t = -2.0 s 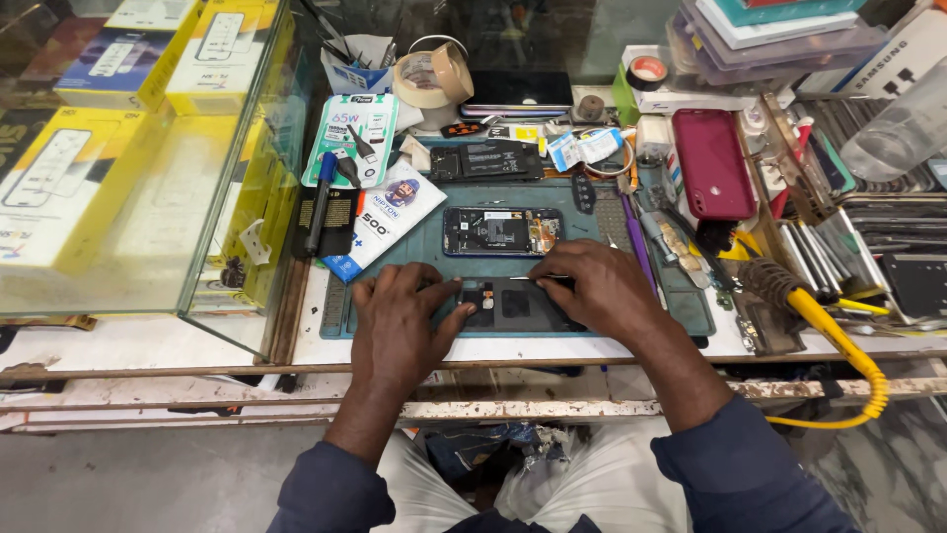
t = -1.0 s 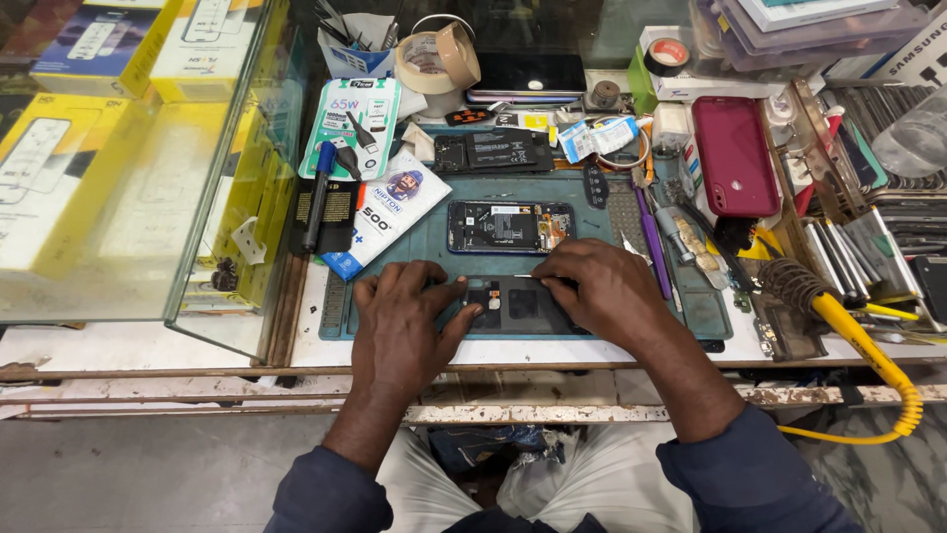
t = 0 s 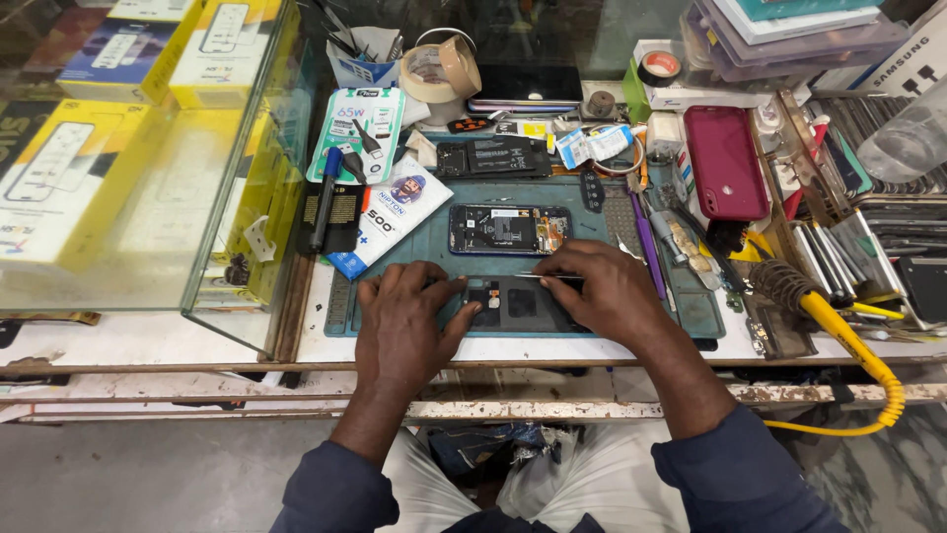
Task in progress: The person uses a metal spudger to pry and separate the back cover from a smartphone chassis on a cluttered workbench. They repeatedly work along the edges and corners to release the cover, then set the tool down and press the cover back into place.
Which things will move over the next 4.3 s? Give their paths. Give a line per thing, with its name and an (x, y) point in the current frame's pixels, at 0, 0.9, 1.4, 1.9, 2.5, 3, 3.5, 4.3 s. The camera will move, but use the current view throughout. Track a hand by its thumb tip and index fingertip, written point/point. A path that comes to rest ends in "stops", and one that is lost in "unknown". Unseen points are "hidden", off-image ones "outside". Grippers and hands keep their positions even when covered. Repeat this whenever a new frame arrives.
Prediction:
thin metal spudger: (545, 275) (539, 276) (565, 282) (568, 282) (572, 285) (572, 285) (571, 293) (527, 274)
left hand: (472, 312)/(460, 286) (472, 311)/(460, 286) (478, 300)/(472, 280) (518, 259)/(514, 266) (514, 274)/(512, 258) (448, 254)/(442, 251) (430, 298)/(420, 286) (492, 345)/(478, 294)
right hand: (548, 285)/(542, 271) (542, 284)/(540, 274) (564, 287)/(562, 273) (571, 288)/(571, 279) (576, 291)/(578, 282) (574, 292)/(577, 285) (573, 300)/(574, 285) (541, 283)/(533, 275)

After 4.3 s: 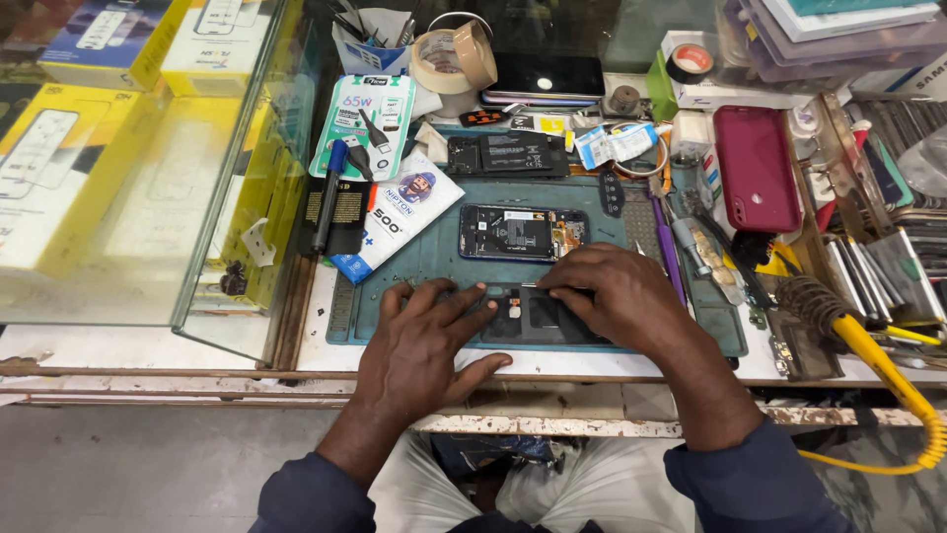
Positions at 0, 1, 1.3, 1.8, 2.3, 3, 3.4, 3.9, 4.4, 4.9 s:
left hand: (504, 363)/(490, 307) (504, 353)/(492, 310) (503, 353)/(491, 310) (502, 354)/(490, 311) (502, 352)/(492, 309) (504, 350)/(492, 310) (505, 353)/(491, 310) (517, 298)/(503, 283) (514, 279)/(515, 280) (510, 277)/(511, 265)

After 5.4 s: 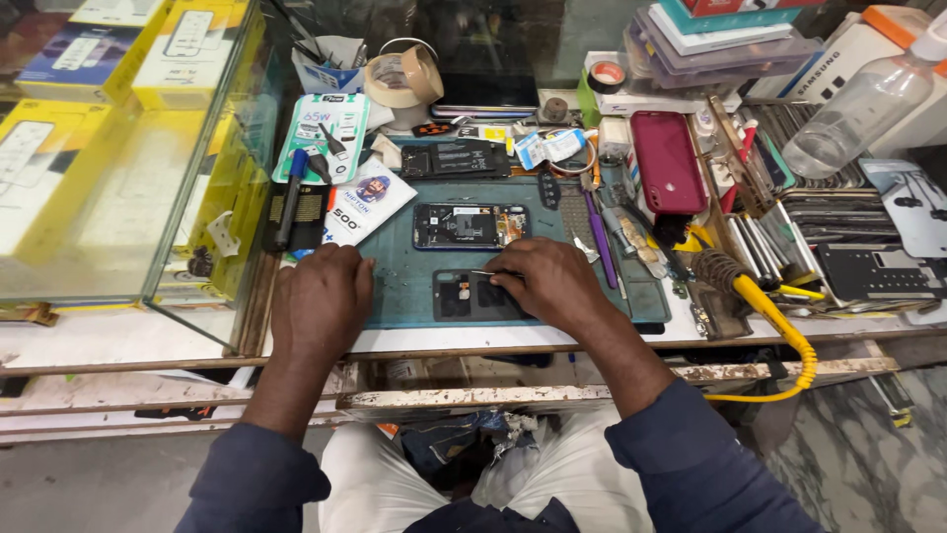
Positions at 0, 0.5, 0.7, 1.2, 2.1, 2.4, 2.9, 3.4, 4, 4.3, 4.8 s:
thin metal spudger: (490, 272) (483, 270) (486, 271) (482, 270) (468, 288) (465, 296) (511, 258) (474, 268) stops
left hand: (369, 263)/(356, 270) (394, 287)/(385, 285) (398, 291)/(389, 287) (402, 291)/(391, 290) (444, 297)/(443, 289) (438, 307)/(434, 302) (372, 281)/(351, 291) (428, 296)/(419, 274) stops
right hand: (495, 282)/(491, 270) (490, 277)/(486, 270) (487, 277)/(484, 267) (487, 277)/(484, 271) (473, 298)/(469, 288) (471, 304)/(467, 296) (517, 268)/(510, 254) (487, 273)/(481, 265) stops

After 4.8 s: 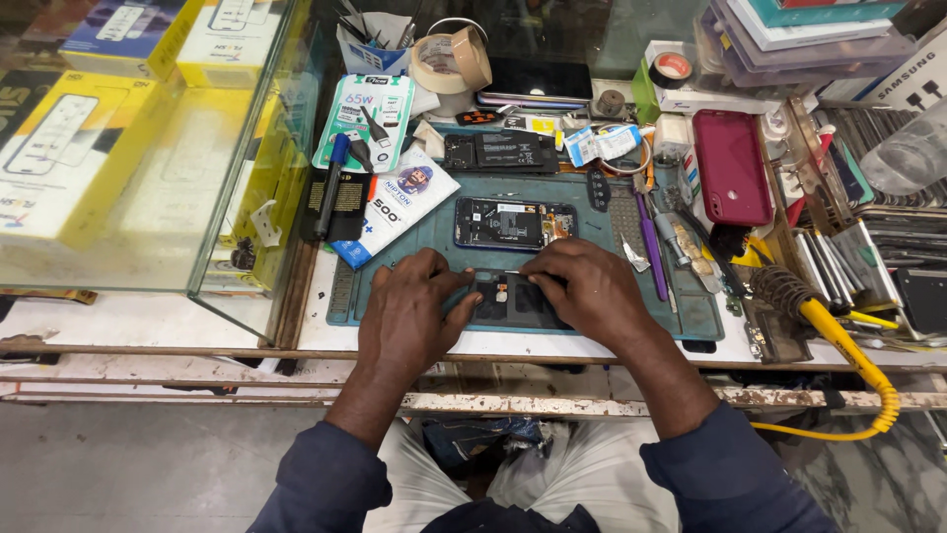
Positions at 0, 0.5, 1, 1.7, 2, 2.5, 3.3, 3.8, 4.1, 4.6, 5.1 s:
thin metal spudger: (524, 272) (515, 271) (519, 270) (528, 271) (536, 272) (546, 270) (546, 281) (539, 280) (536, 283) (523, 266) (510, 249)
left hand: (476, 301)/(468, 277) (476, 300)/(468, 278) (473, 301)/(466, 279) (492, 262)/(496, 264) (469, 261)/(485, 252) (365, 266)/(352, 254) (488, 269)/(485, 269) (431, 268)/(422, 265) (411, 284)/(398, 278) (397, 301)/(400, 277) (461, 291)/(446, 261)
right hand: (535, 281)/(530, 269) (528, 282)/(519, 271) (525, 280)/(519, 268) (532, 280)/(528, 268) (538, 281)/(534, 268) (546, 279)/(542, 265) (546, 291)/(544, 277) (541, 288)/(540, 274) (543, 292)/(544, 277) (519, 300)/(521, 281) (520, 258)/(506, 243)

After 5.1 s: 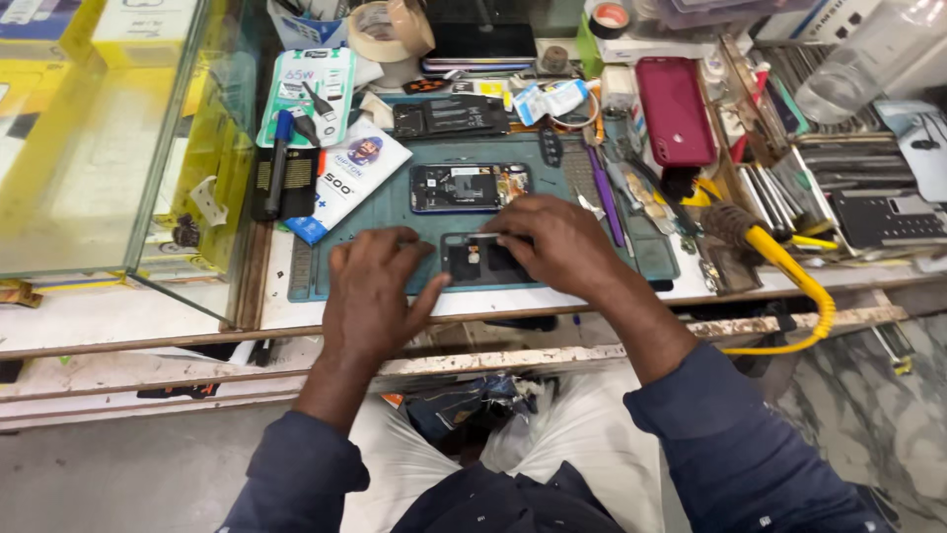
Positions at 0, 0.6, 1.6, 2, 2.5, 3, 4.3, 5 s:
thin metal spudger: (491, 234) (498, 247) (496, 249) (496, 248) (490, 250) (486, 250) (487, 250) (465, 289)
dark phone back cover: (500, 258) (492, 247) (506, 261) (508, 264) (508, 270) (513, 275) (512, 275) (527, 274)
left hand: (443, 280)/(426, 250) (471, 311)/(465, 270) (469, 311)/(464, 275) (470, 312)/(464, 273) (469, 310)/(464, 275) (469, 311)/(464, 276) (468, 309)/(463, 273) (444, 290)/(439, 285)
right hand: (502, 243)/(486, 229) (519, 256)/(506, 248) (513, 258)/(501, 249) (508, 258)/(501, 252) (507, 258)/(495, 252) (498, 258)/(490, 252) (505, 258)/(495, 250) (483, 304)/(472, 288)

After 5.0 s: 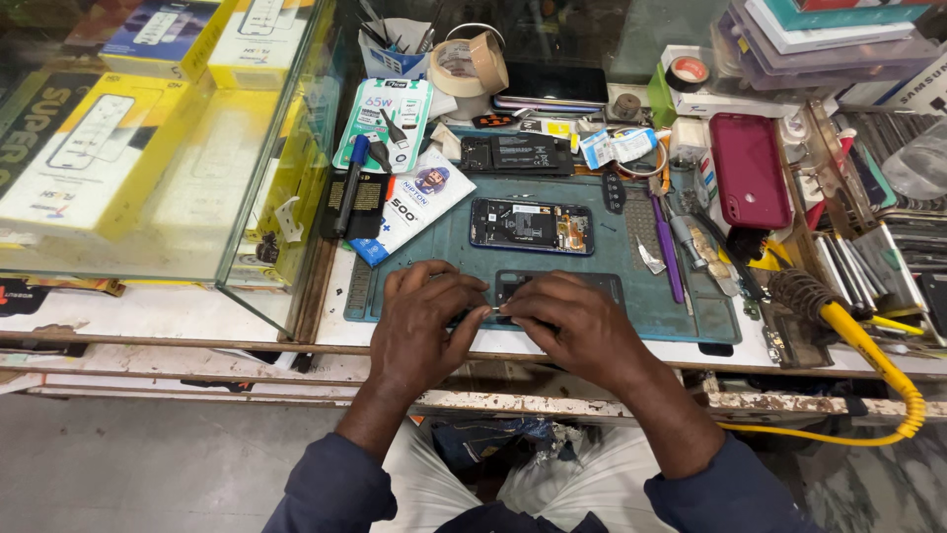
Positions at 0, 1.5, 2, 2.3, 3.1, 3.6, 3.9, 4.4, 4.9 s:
thin metal spudger: (503, 311) (590, 295) (649, 280) (627, 275) (618, 274) (607, 275) (606, 275) (628, 275) (633, 278)
left hand: (483, 311)/(479, 306) (454, 304)/(458, 298) (511, 293)/(498, 264) (584, 348)/(578, 287) (588, 363)/(576, 297) stops
right hand: (520, 327)/(510, 310) (600, 311)/(600, 293) (656, 289)/(653, 273) (643, 284)/(634, 272) (635, 286)/(627, 273) (626, 286)/(613, 275) (625, 286)/(610, 273) (639, 285)/(635, 273) (647, 287)/(639, 275)

